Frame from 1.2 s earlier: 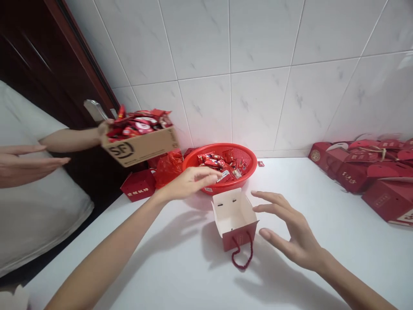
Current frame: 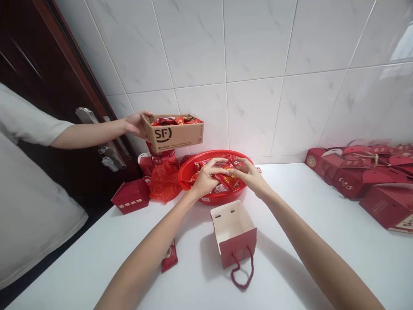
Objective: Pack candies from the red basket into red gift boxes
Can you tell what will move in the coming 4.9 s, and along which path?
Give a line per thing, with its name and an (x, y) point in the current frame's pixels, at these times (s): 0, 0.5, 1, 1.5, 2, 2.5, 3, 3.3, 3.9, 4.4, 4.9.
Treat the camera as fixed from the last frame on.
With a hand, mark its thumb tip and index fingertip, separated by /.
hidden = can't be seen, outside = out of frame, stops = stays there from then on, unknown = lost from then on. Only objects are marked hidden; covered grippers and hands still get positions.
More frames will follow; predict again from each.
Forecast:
bunch of red and gold wrapped candies: (228, 178) (231, 170) (233, 169) (233, 170) (233, 171) (239, 168) (238, 164) (238, 164) (233, 167) (233, 168) (238, 164)
dark red candy packet with white label: (169, 257) (169, 257) (191, 225) (198, 177) (211, 165) (238, 162) (237, 158) (237, 159) (231, 162) (231, 162) (237, 160)
left hand: (217, 179)/(230, 176) (185, 221)/(184, 215) (190, 226)/(187, 225) (201, 175)/(198, 178) (213, 161)/(210, 163) (238, 156)/(238, 155) (216, 179)/(214, 180) (216, 180)/(217, 176) (217, 163)/(215, 162) (211, 165)/(212, 163) (222, 190)/(221, 190)
right hand: (230, 169)/(233, 160) (233, 166)/(237, 164) (235, 165)/(239, 164) (234, 165)/(237, 164) (233, 165)/(237, 162) (233, 164)/(240, 158) (232, 164)/(240, 157) (232, 162)/(242, 156) (229, 167)/(237, 158) (229, 167)/(238, 158) (234, 164)/(243, 157)

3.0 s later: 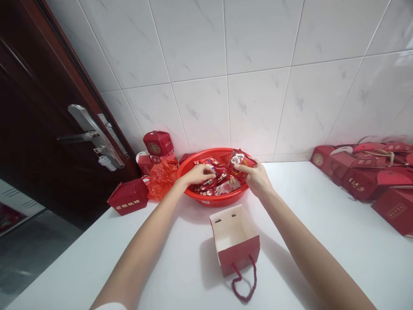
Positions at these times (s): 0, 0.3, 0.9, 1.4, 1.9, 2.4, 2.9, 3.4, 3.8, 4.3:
left hand: (217, 179)/(215, 180) (217, 180)/(217, 176) (218, 163)/(216, 162) (212, 164)/(212, 162) (223, 191)/(222, 191) (208, 163)/(207, 152) (240, 161)/(240, 157) (232, 161)/(235, 170) (228, 171)/(230, 174) (229, 182)/(231, 175)
right hand: (233, 165)/(243, 157) (234, 162)/(245, 155) (230, 168)/(239, 158) (230, 168)/(240, 157) (236, 165)/(246, 157) (236, 165)/(246, 156) (237, 163)/(246, 156) (241, 158)/(242, 157) stops

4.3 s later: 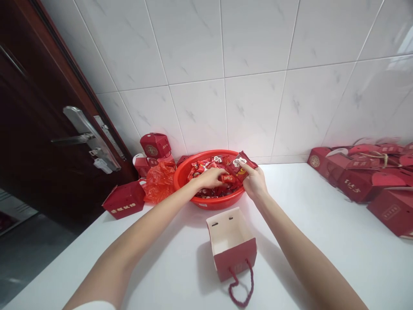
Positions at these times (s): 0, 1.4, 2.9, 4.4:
left hand: (226, 184)/(228, 177) (224, 173)/(228, 174) (216, 168)/(217, 173) (226, 166)/(225, 160)

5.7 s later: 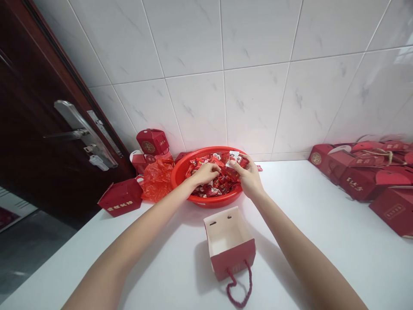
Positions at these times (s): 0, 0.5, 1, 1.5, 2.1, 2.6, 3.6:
bunch of red and gold wrapped candies: (237, 162) (237, 161) (238, 161) (237, 162) (236, 163) (231, 163) (229, 224)
left hand: (218, 172)/(221, 174) (220, 183)/(224, 182) (223, 168)/(224, 163) (223, 157)/(221, 156) (226, 161)/(226, 155) (228, 163)/(228, 156) (225, 223)/(216, 223)
right hand: (231, 159)/(236, 154) (231, 159)/(236, 155) (232, 158)/(236, 155) (232, 159)/(235, 155) (231, 159)/(231, 155) (227, 162)/(231, 156) (235, 235)/(229, 225)

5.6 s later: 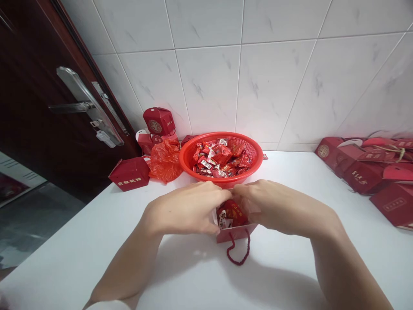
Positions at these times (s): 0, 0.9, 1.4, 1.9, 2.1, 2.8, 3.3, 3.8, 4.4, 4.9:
red gift box with rope handles: (234, 220) (242, 208) (240, 213) (238, 212) (236, 214) (234, 225) (239, 224) (243, 227) (251, 230) (254, 236)
bunch of red and gold wrapped candies: (230, 214) (236, 200) hidden hidden hidden hidden hidden hidden hidden hidden
right hand: (256, 212)/(247, 213) (263, 209)/(240, 180) (253, 199)/(259, 193) (252, 200)/(241, 190) (250, 195)/(234, 185) (252, 208)/(245, 217) (249, 210)/(246, 217) (258, 206)/(262, 201) (273, 211)/(274, 216) (285, 211)/(266, 192)

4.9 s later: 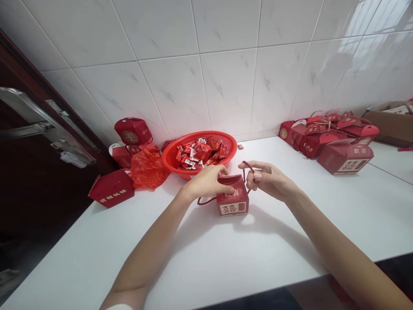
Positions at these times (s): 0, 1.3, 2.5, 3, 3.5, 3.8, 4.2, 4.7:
red gift box with rope handles: (232, 195) (243, 185) hidden hidden (343, 168) stops
red gift box with white-lined flaps: (112, 189) (112, 189) (112, 189) (112, 189) (131, 182) (142, 179) (212, 183) (216, 191)
left hand: (236, 191)/(227, 178) (238, 165)/(236, 145) (210, 161)/(214, 149) (137, 150)/(135, 145) unknown
right hand: (251, 175)/(239, 168) (251, 148)/(256, 152) unknown

